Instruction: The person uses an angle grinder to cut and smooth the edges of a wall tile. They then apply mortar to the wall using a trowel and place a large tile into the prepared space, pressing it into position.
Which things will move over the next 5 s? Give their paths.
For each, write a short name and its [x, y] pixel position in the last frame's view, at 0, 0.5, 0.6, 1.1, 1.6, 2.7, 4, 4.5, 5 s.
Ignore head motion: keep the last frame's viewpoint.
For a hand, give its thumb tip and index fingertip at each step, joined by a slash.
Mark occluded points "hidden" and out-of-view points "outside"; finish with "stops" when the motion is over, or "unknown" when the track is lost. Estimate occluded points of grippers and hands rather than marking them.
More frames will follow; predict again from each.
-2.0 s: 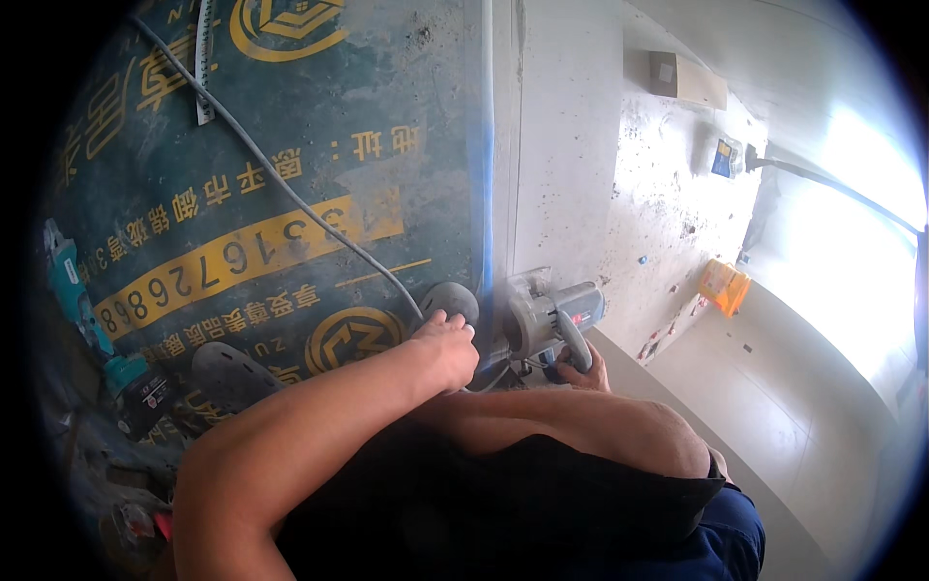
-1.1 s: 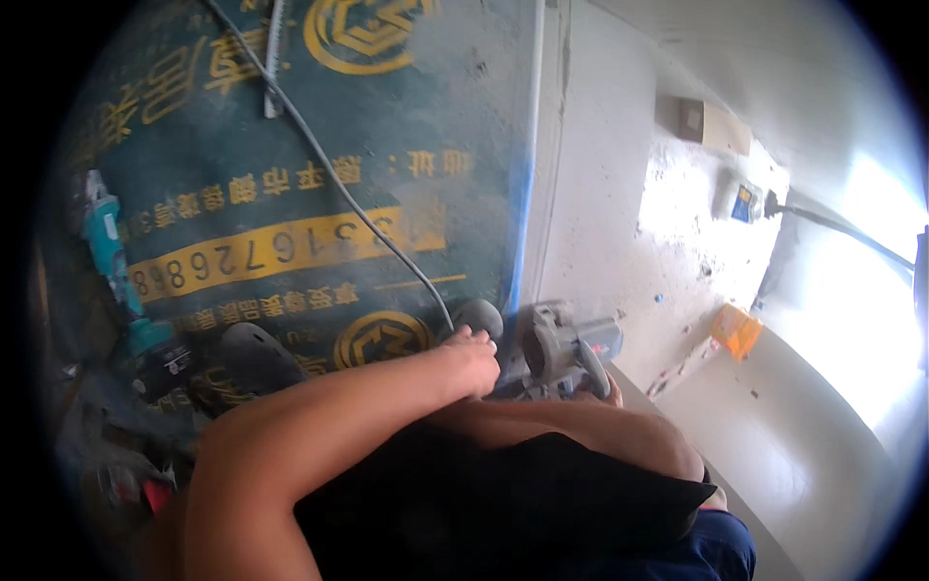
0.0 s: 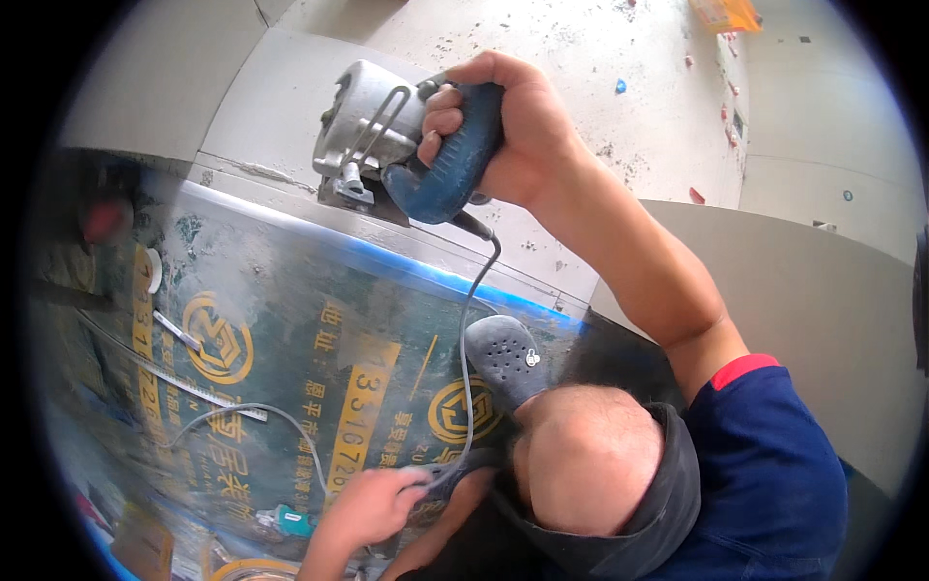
blue and grey corded tile saw: [404, 145] [412, 121] [398, 128] [224, 269] [114, 343] [135, 395] stops
teal cordless angle grinder: [290, 521] [290, 521] [290, 521] [290, 521] [290, 521] [82, 467] [321, 163] [310, 152] [309, 153]
grey power cord: [312, 450] [296, 450] [291, 461] [311, 489] [297, 490] [157, 427] stops
left hand: [420, 495]/[424, 483] [360, 521]/[361, 513] [354, 531]/[352, 523] [282, 569]/[282, 570] [301, 494]/[287, 496] [127, 496]/[96, 439] [334, 155]/[365, 162] [325, 144]/[359, 157] [325, 145]/[361, 156]
right hand: [453, 71]/[459, 88] [496, 74]/[501, 93] [481, 77]/[487, 94] [243, 177]/[252, 184] [92, 291]/[106, 303] [145, 466]/[158, 428] [364, 192]/[375, 161] [348, 181]/[362, 157] [343, 184]/[365, 157]

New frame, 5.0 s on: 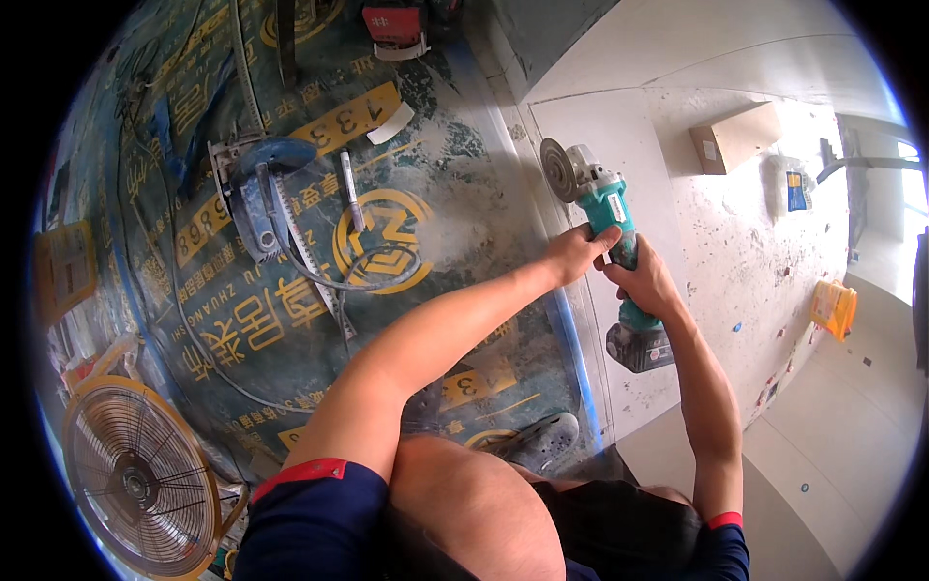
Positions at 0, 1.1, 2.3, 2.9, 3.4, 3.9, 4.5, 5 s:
teal cordless angle grinder: [611, 225] [609, 214] [606, 215] [611, 220] [608, 214] [607, 210] [605, 204] [603, 200]
left hand: [619, 229]/[612, 248] [614, 215]/[609, 236] [611, 215]/[609, 237] [615, 223]/[608, 247] [612, 213]/[609, 239] [612, 208]/[607, 235] [608, 199]/[608, 229] [607, 195]/[608, 224]
right hand: [607, 265]/[625, 260] [600, 251]/[621, 250] [602, 254]/[622, 252] [605, 260]/[624, 256] [602, 252]/[622, 249] [601, 248]/[621, 246] [602, 241]/[618, 238] [603, 241]/[617, 237]

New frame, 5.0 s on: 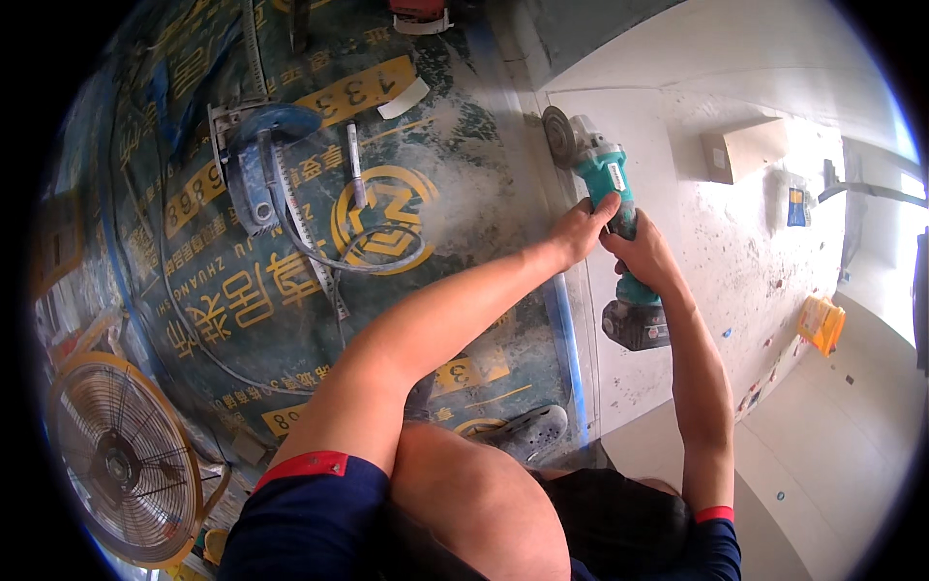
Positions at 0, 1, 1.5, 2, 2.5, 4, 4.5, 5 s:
teal cordless angle grinder: [610, 196] [608, 183] [606, 194] [616, 208] [618, 220] [619, 398] [696, 422] [636, 403]
left hand: [617, 191]/[612, 220] [609, 177]/[610, 204] [610, 192]/[610, 215] [619, 208]/[609, 228] [624, 223]/[613, 241] [609, 427]/[606, 390] [708, 446]/[688, 418] [645, 420]/[631, 403]
right hand: [607, 237]/[620, 234] [604, 223]/[617, 221] [607, 235]/[619, 231] [613, 250]/[624, 244] [615, 263]/[627, 256] [594, 416]/[600, 386] [698, 424]/[698, 399] [639, 386]/[616, 393]

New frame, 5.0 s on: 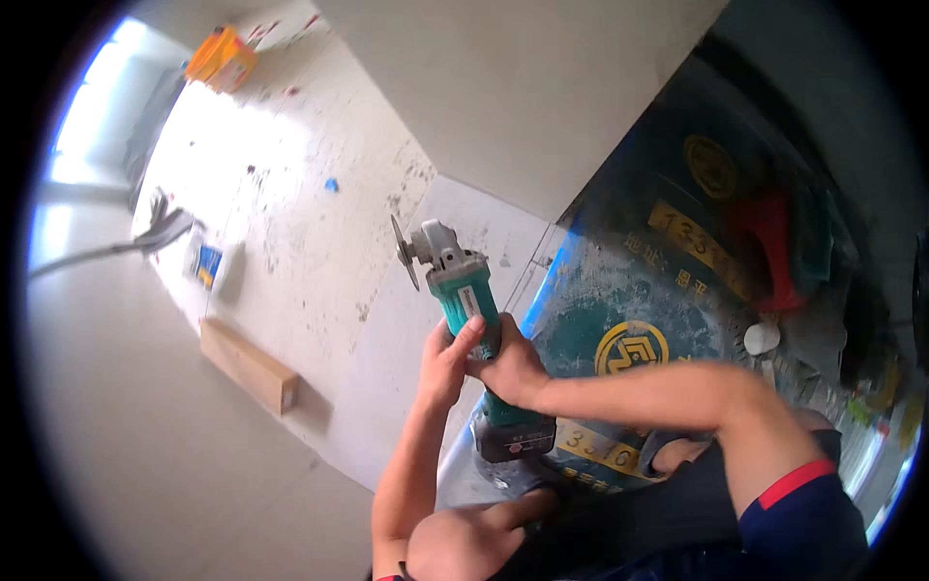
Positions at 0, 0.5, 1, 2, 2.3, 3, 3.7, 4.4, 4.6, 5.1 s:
teal cordless angle grinder: [473, 320] [526, 363] [501, 372] [519, 365] [521, 364] [522, 359] [524, 357] [527, 350] [528, 347] [531, 343]
left hand: [474, 320]/[479, 316] [530, 375]/[520, 365] [508, 371]/[503, 377] [519, 362]/[517, 365] [522, 363]/[516, 371] [527, 351]/[520, 363] [527, 350]/[518, 366] [530, 343]/[520, 361] [533, 340]/[519, 361] [534, 335]/[523, 352]
right hand: [457, 363]/[488, 330] [485, 387]/[519, 376] [480, 404]/[478, 393] [498, 397]/[489, 395] [502, 398]/[491, 396] [507, 386]/[492, 384] [506, 385]/[494, 384] [510, 377]/[496, 379] [511, 373]/[500, 377] [511, 370]/[501, 372]

